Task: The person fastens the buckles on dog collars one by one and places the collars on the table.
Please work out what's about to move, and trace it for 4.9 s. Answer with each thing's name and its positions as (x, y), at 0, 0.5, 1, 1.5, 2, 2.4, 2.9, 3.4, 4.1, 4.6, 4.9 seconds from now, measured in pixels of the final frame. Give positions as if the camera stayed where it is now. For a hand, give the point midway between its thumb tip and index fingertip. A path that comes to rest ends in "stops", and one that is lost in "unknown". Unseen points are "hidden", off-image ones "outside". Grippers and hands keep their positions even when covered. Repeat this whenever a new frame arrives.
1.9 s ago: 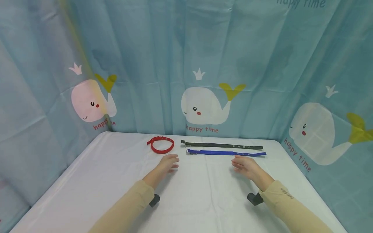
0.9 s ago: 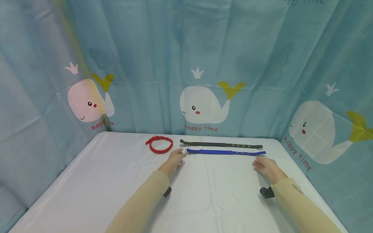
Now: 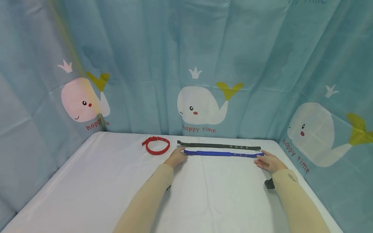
blue dog collar: (222, 154) (221, 153) (222, 155) (222, 157) (221, 159) (218, 160) (212, 168) (207, 174) (202, 178) (200, 180) (198, 178)
left hand: (182, 154) (182, 158) (183, 156) (185, 152) (183, 146) (180, 149) (175, 151) (173, 153) (172, 155) (174, 157) (176, 157)
right hand: (261, 155) (257, 159) (256, 154) (254, 150) (256, 148) (252, 149) (247, 147) (236, 150) (226, 153) (217, 158) (212, 161)

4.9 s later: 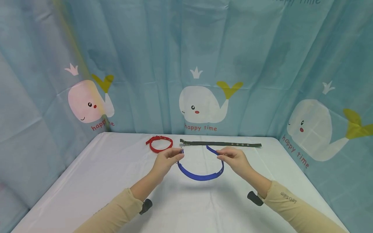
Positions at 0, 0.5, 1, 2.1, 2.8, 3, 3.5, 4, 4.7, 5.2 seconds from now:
blue dog collar: (201, 173) (200, 171) (199, 167) (193, 164) (191, 166) (192, 168) (191, 173) (189, 174) (187, 174) (188, 171)
left hand: (179, 154) (183, 156) (186, 158) (185, 153) (190, 156) (194, 159) (195, 166) (195, 168) (193, 168) (187, 163)
right hand: (214, 157) (206, 159) (202, 161) (203, 162) (201, 152) (196, 151) (188, 157) (192, 145) (193, 147) (198, 144)

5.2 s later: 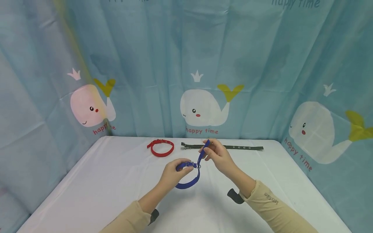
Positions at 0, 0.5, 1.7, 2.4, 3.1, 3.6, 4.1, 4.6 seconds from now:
left hand: (188, 166) (187, 165) (191, 167) (194, 170) (188, 168) (187, 173) stops
right hand: (199, 147) (199, 148) (201, 155) (198, 153) (201, 156) (200, 170) (196, 174) (194, 172)

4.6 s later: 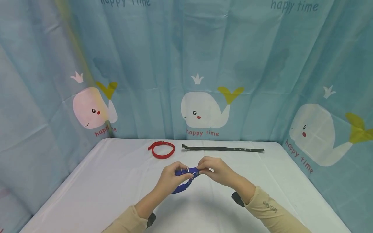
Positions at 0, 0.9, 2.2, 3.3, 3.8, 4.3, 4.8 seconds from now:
left hand: (186, 175) (186, 174) (186, 170) (193, 177) (196, 176) (193, 173) (193, 174)
right hand: (194, 174) (194, 173) (191, 176) (186, 172) (189, 159) (192, 155) (193, 153)

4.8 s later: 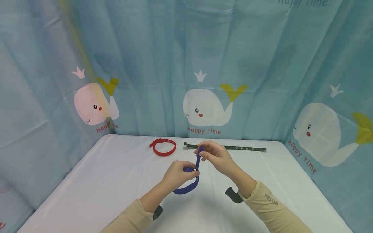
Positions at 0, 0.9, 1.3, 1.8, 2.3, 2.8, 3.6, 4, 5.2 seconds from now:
blue dog collar: (188, 179) (189, 178) (188, 178) (186, 179) (185, 180) (185, 180) (185, 178) (188, 174) (188, 170)
left hand: (195, 173) (192, 168) (190, 168) (189, 167) (189, 169) (189, 170) (184, 171) (186, 167) (188, 165)
right hand: (195, 152) (196, 149) (195, 149) (195, 149) (194, 149) (194, 150) (189, 158) (191, 159) (197, 164)

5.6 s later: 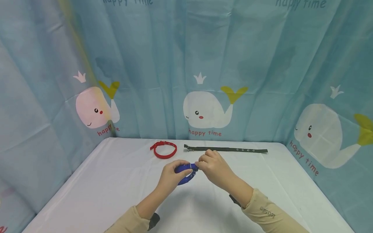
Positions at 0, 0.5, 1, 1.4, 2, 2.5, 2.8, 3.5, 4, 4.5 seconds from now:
blue dog collar: (186, 173) (185, 176) (184, 179) (183, 179) (171, 175) (164, 172) (162, 171) (157, 169) stops
left hand: (187, 168) (185, 169) (184, 172) (182, 170) (162, 164) (150, 171) (148, 171) (142, 170) stops
right hand: (194, 168) (192, 168) (190, 172) (189, 171) (178, 183) (172, 175) (171, 173) (165, 171) (162, 173) (163, 174)

